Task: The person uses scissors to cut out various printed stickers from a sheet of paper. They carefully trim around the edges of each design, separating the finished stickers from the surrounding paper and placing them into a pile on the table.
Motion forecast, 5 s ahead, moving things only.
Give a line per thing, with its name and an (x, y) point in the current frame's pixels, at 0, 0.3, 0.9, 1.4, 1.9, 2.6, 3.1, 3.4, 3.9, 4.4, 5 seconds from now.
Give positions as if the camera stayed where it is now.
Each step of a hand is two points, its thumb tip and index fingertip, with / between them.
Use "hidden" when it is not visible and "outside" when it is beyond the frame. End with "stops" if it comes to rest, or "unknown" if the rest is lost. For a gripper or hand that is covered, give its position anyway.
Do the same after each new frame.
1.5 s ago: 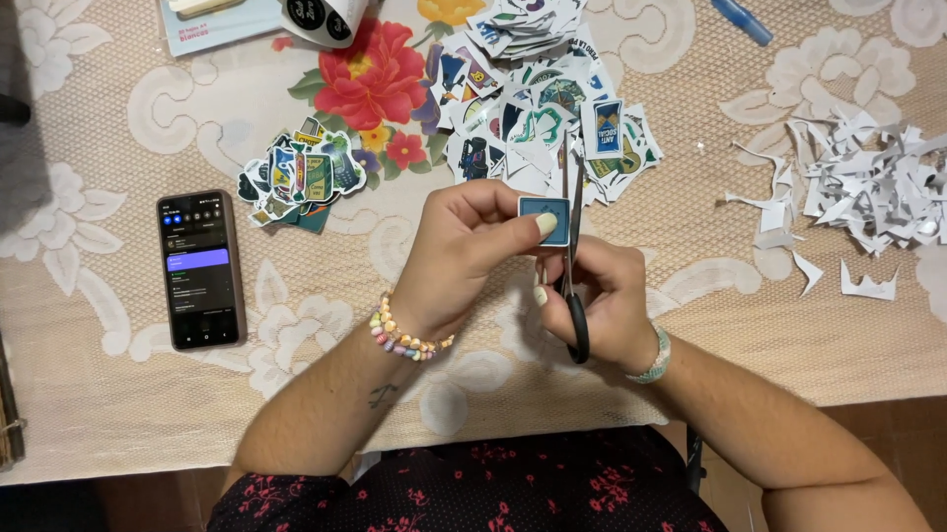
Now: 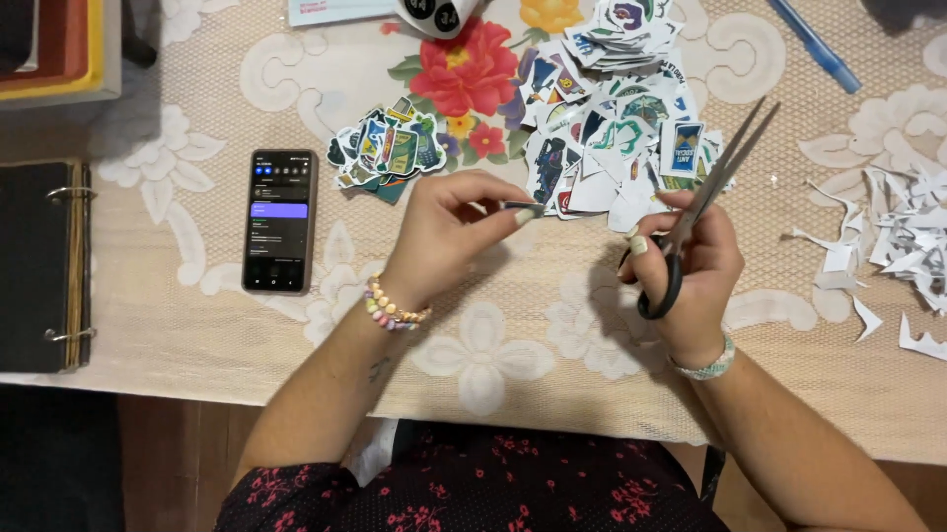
black-handled scissors: (694, 216) (727, 189) (766, 153) (765, 153) (723, 154) (696, 209) (786, 208) outside (617, 173) (610, 169) (777, 250)
teal square sticker: (521, 207) (383, 180) (366, 161) stops
white paper scrap: hidden hidden hidden hidden (592, 144) (599, 250) (698, 243) hidden hidden hidden hidden
left hand: (530, 219)/(533, 197) (384, 188)/(393, 166) (516, 169)/(522, 164) (590, 187)/(590, 174) (589, 152)/(582, 113) (584, 252)/(585, 251) (563, 238)/(561, 230) (567, 234)/(563, 231) (570, 237)/(569, 234) stops
right hand: (633, 239)/(662, 200) (669, 206)/(740, 163) (719, 160)/(774, 130) (720, 160)/(770, 132) (678, 170)/(720, 139) (622, 250)/(658, 212) (733, 243)/(759, 227) outside (648, 213)/(631, 184) (646, 208)/(631, 189) (801, 228)/(796, 223)

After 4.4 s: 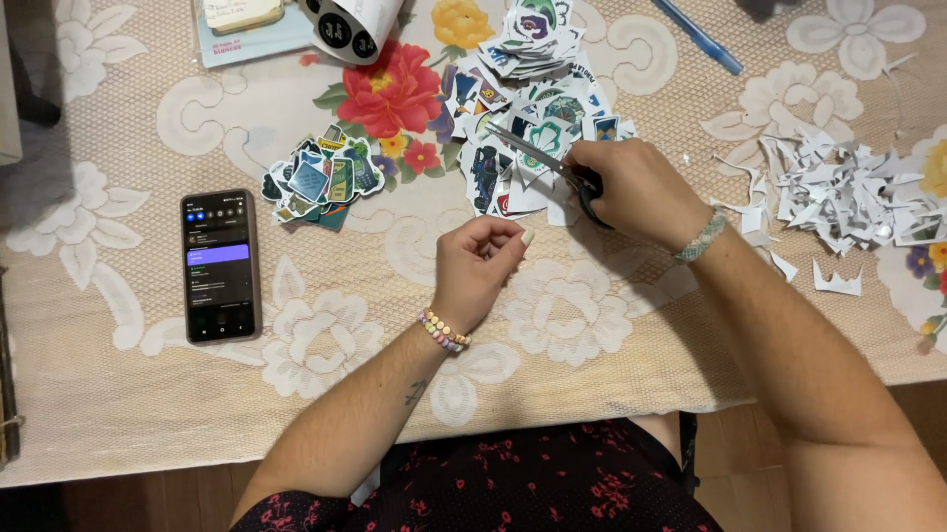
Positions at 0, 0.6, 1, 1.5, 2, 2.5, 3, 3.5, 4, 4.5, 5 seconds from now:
black-handled scissors: (555, 166) (714, 227) (704, 190) (568, 234) (571, 228) (640, 166) (561, 335) (592, 201) (888, 145) (629, 91) (627, 76)
small white paper scrap: hidden hidden hidden hidden hidden (601, 191) (549, 272) (552, 251) hidden hidden hidden
left hand: (526, 237)/(524, 234) (528, 235)/(525, 237) (529, 236)/(527, 237) (527, 242)/(523, 232) (526, 243)/(522, 231) (524, 236)/(523, 233) (544, 265)/(548, 244) (545, 268)/(547, 270) (539, 259)/(549, 259) stops
right hand: (593, 199)/(577, 183) (733, 204)/(727, 199) (708, 179)/(694, 186) (594, 217)/(586, 221) (592, 214)/(593, 215) (603, 182)/(621, 178) (556, 304)/(558, 311) (558, 255)/(577, 240) (868, 157)/(875, 135) (623, 142)/(616, 120) (627, 121)/(634, 117)

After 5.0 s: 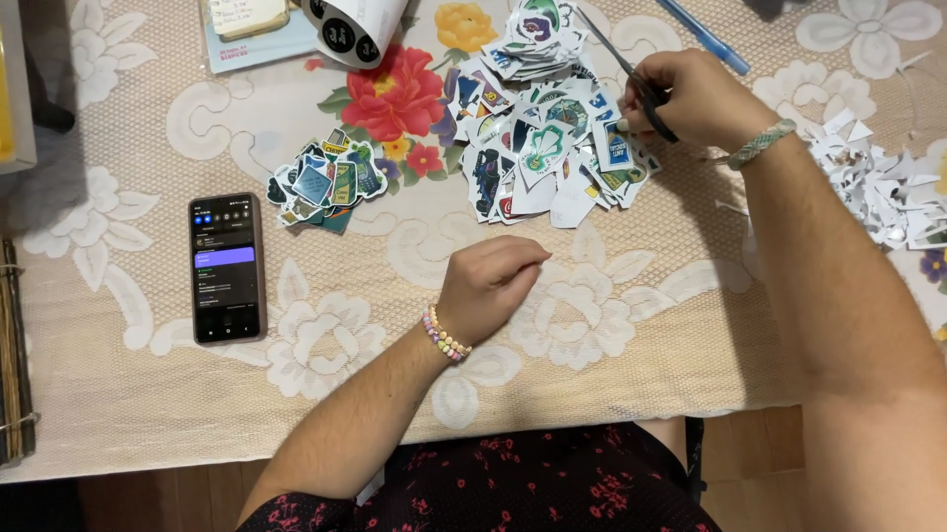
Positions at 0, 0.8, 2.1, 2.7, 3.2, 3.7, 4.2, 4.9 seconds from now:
black-handled scissors: (630, 75) (786, 97) (595, 167) (565, 192) (567, 191) (564, 208) (529, 249) (546, 238)
blue ANTI SOCIAL sticker: (614, 145) (691, 106) (530, 216) (510, 227) (509, 225) (482, 211) (487, 220) (507, 208)
left hand: (534, 259)/(545, 261) (532, 259)/(546, 258) (511, 221)/(517, 219) (524, 227)/(519, 216) (521, 230)/(520, 223) (494, 211)/(495, 211) (499, 211)/(498, 217) (518, 204)/(511, 218)
right hand: (631, 120)/(637, 117) (726, 96)/(759, 101) (552, 209)/(575, 195) (531, 228)/(546, 215) (533, 226)/(550, 214) (528, 246)/(546, 237) (494, 292)/(511, 281) (508, 278)/(528, 269)

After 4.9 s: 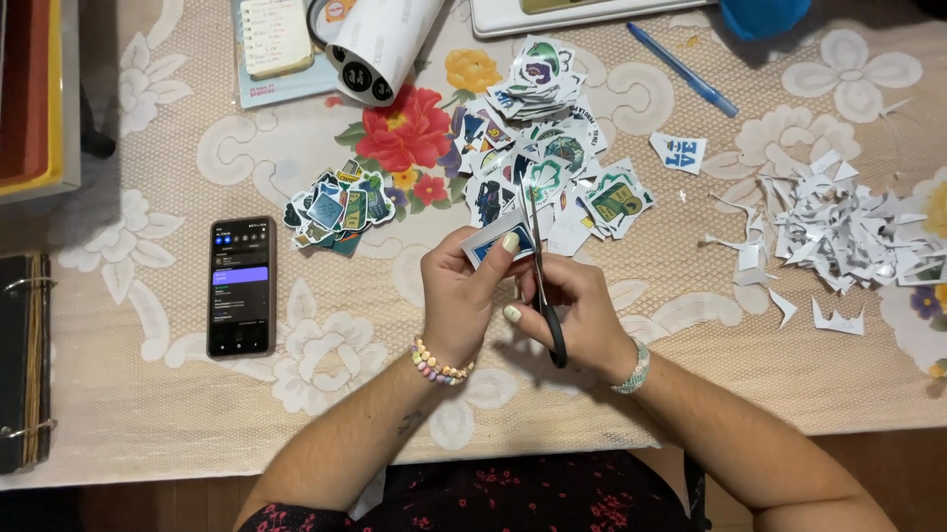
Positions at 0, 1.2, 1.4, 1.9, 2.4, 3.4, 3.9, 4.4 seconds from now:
black-handled scissors: (539, 270) (593, 251) (597, 256) (602, 275) (604, 278) (612, 278) (616, 276) (621, 260)
blue ANTI SOCIAL sticker: (500, 242) (536, 209) (541, 213) (544, 221) (548, 226) (562, 241) (566, 239) (574, 219)
left hand: (512, 238)/(506, 251) (555, 217)/(566, 202) (557, 222)/(561, 218) (568, 227)/(564, 222) (569, 233)/(572, 224) (582, 246)/(576, 243) (582, 243)/(587, 229) (593, 235)/(599, 244)
right hand: (502, 307)/(522, 299) (539, 295)/(575, 293) (550, 296)/(585, 300) (564, 307)/(594, 315) (563, 314)/(595, 325) (571, 307)/(600, 317) (582, 305)/(602, 316) (571, 291)/(601, 311)

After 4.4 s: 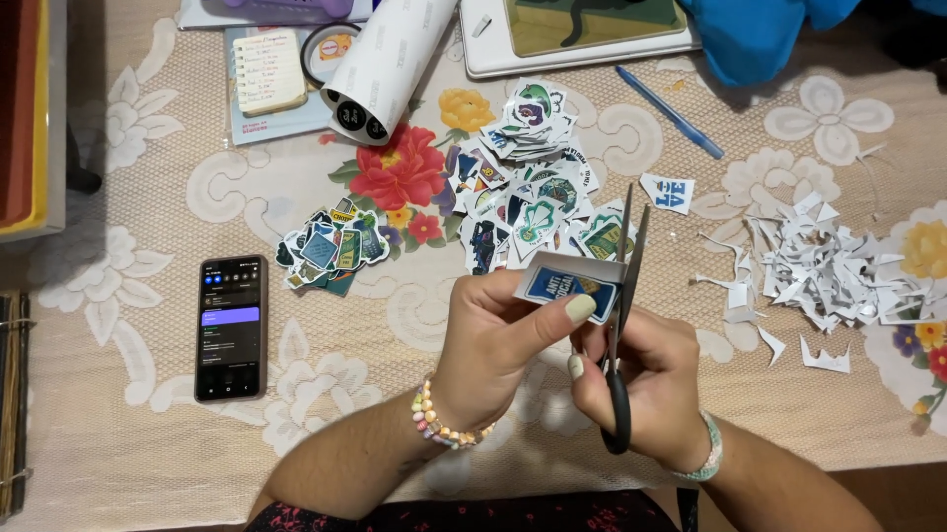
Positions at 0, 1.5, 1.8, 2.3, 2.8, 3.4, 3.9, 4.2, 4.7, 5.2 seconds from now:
black-handled scissors: (617, 322) (602, 349) (602, 350) (600, 349) (603, 349) (603, 345) (594, 353) (590, 354) (598, 347) (597, 343)
blue ANTI SOCIAL sticker: (571, 288) (575, 292) (575, 294) (578, 298) (581, 301) (582, 301) (569, 314) (566, 317) (575, 323) (575, 324)
left hand: (591, 307)/(597, 314) (570, 307)/(562, 301) (572, 308)/(562, 300) (574, 313)/(567, 308) (577, 314)/(568, 315) (582, 316)/(564, 324) (586, 329)/(574, 297) (560, 295)/(567, 299) (574, 301)/(577, 304) (570, 301)/(577, 300)
right hand: (568, 353)/(598, 372) (572, 392)/(597, 400) (575, 395)/(597, 402) (568, 389)/(594, 399) (563, 385)/(593, 398) (568, 387)/(589, 394) (566, 394)/(587, 406) (563, 398)/(579, 401) (561, 382)/(582, 397) (559, 375)/(579, 389)

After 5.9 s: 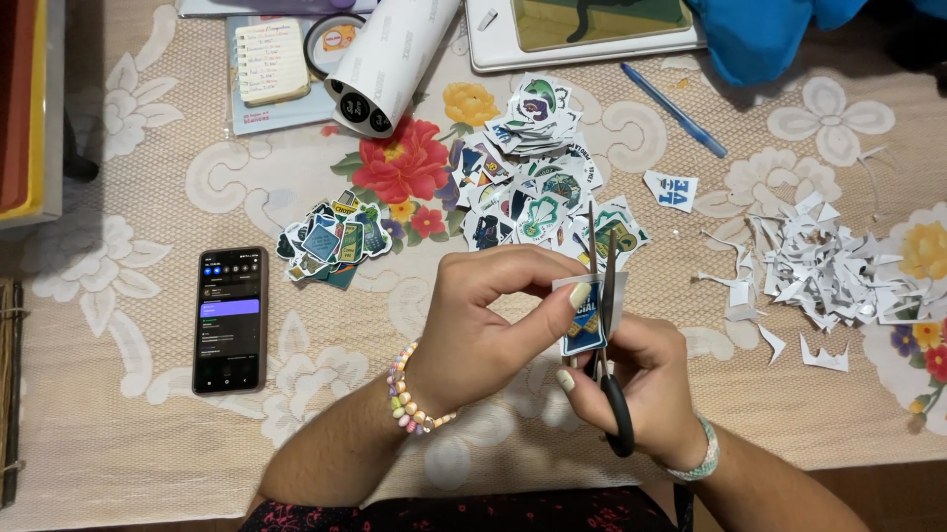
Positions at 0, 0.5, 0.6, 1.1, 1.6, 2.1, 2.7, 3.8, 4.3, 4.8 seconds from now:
black-handled scissors: (604, 331) (603, 333) (604, 333) (610, 331) (611, 328) (619, 327) (617, 326) (633, 320) stops
blue ANTI SOCIAL sticker: (584, 315) (585, 317) (587, 317) (590, 324) (593, 328) (600, 331) (598, 331) (613, 315) (612, 303) (604, 292)
left hand: (582, 294)/(582, 296) (583, 293)/(582, 299) (584, 293)/(584, 299) (589, 301)/(592, 303) (590, 305)/(594, 304) (596, 306)/(603, 305) (594, 307)/(601, 306) (616, 319)/(604, 324) (609, 307)/(599, 309) (596, 293)/(588, 295)
right hand: (561, 368)/(577, 365) (563, 367)/(583, 376) (562, 367)/(583, 376) (565, 368)/(578, 367) (568, 370)/(564, 339) (579, 369)/(582, 366) (581, 366)/(581, 363) (595, 351)/(590, 321) (593, 348)/(614, 369) (590, 359)/(612, 371)

